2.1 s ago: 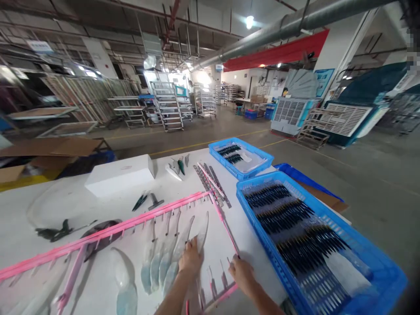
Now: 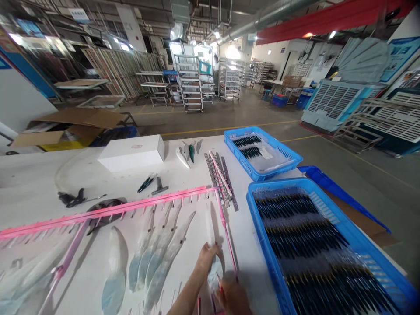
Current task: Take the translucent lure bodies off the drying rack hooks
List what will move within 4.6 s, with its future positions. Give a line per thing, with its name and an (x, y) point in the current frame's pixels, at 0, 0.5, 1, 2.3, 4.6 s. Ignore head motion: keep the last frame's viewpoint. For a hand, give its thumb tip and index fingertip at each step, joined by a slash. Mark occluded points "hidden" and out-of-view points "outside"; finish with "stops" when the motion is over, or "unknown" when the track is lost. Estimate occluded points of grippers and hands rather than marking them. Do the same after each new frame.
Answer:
translucent lure body: (213, 254) (213, 236) (217, 244) stops
translucent lure body: (167, 261) (167, 261) (170, 254) (173, 273) (196, 250)
left hand: (218, 247)/(217, 249) (217, 233)/(216, 239) (200, 232)/(195, 223) (170, 260)/(166, 257) (188, 228)/(184, 223)

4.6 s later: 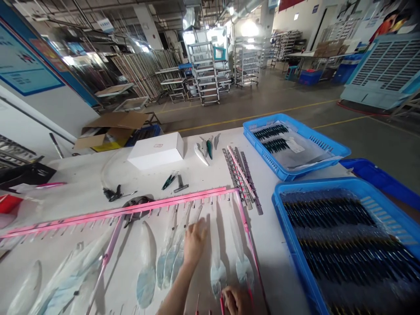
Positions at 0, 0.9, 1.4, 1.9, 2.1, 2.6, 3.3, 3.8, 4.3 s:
translucent lure body: (183, 249) (125, 295) (162, 293) (164, 280) (187, 258) (193, 255) (195, 261) stops
translucent lure body: (173, 250) (173, 250) (173, 250) (173, 250) (173, 250) (173, 250) (144, 274) (112, 284) (147, 287)
left hand: (209, 232)/(205, 225) (139, 296)/(144, 272) (168, 289)/(167, 280) (178, 271)/(177, 264) (192, 255)/(192, 257) (200, 245)/(200, 247) (149, 267)/(153, 254) (120, 292)/(125, 278) (144, 294)/(143, 289)
right hand: (227, 291)/(221, 298) outside outside/(198, 312) unknown

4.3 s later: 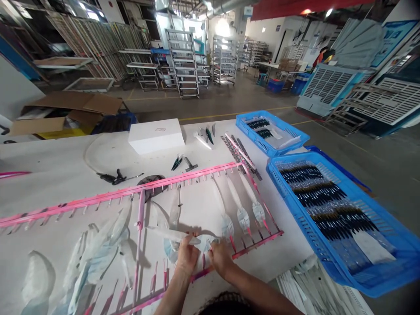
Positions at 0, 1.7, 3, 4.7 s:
translucent lure body: (185, 238) (207, 220) stops
translucent lure body: (175, 214) (163, 237) (168, 238) (187, 229)
translucent lure body: (161, 220) hidden hidden (142, 237)
left hand: (193, 234)/(189, 233) (167, 230)/(169, 230) (178, 241)/(175, 234) (144, 237)/(144, 237)
right hand: (212, 252)/(210, 251) (208, 246)/(202, 250) (190, 263)/(189, 264) (173, 272)/(173, 277)

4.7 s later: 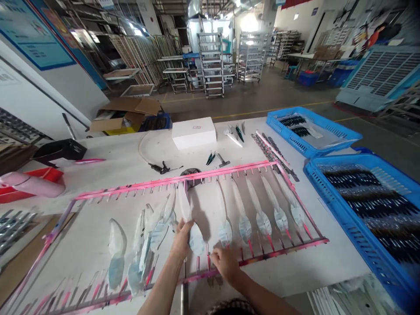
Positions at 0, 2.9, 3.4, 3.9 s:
translucent lure body: (190, 220) (205, 223) stops
translucent lure body: hidden (172, 236) (92, 256) (87, 279)
left hand: (194, 220)/(193, 220) (179, 243)/(172, 233) (114, 252)/(115, 251) (56, 302)/(98, 286)
right hand: (214, 255)/(214, 259) (212, 249)/(209, 248) (186, 262)/(185, 248) (127, 313)/outside

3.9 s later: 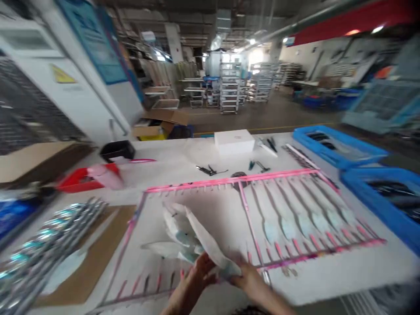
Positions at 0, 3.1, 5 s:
translucent lure body: (210, 245) (241, 222) (241, 222)
translucent lure body: hidden (204, 216) (222, 223)
left hand: (200, 258)/(214, 254) (210, 219)/(208, 211) (228, 216)/(225, 222)
right hand: (235, 283)/(231, 288) (227, 264)/(225, 261) (233, 254)/(231, 268)

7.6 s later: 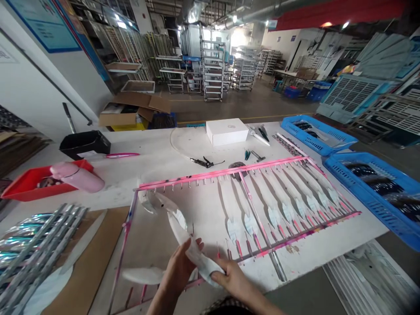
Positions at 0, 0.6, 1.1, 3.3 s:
translucent lure body: (194, 251) (194, 234) (195, 234) (213, 221)
translucent lure body: (172, 209) (172, 209) (172, 209) (169, 236)
left hand: (188, 241)/(190, 235) (200, 227)/(196, 226) (202, 229)/(198, 228) (177, 233)/(178, 230)
right hand: (213, 272)/(209, 276) (217, 258)/(215, 257) (217, 256)/(217, 257) (199, 266)/(197, 267)

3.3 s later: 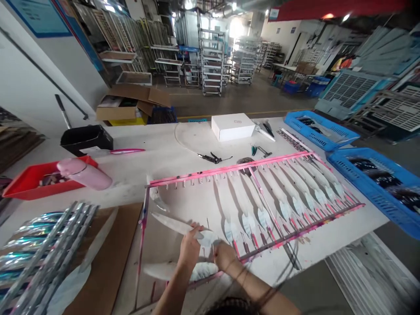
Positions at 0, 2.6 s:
translucent lure body: (187, 230) (209, 211)
left hand: (196, 227)/(196, 224) (207, 210)/(206, 212)
right hand: (217, 257)/(215, 258) (201, 280)/(204, 271)

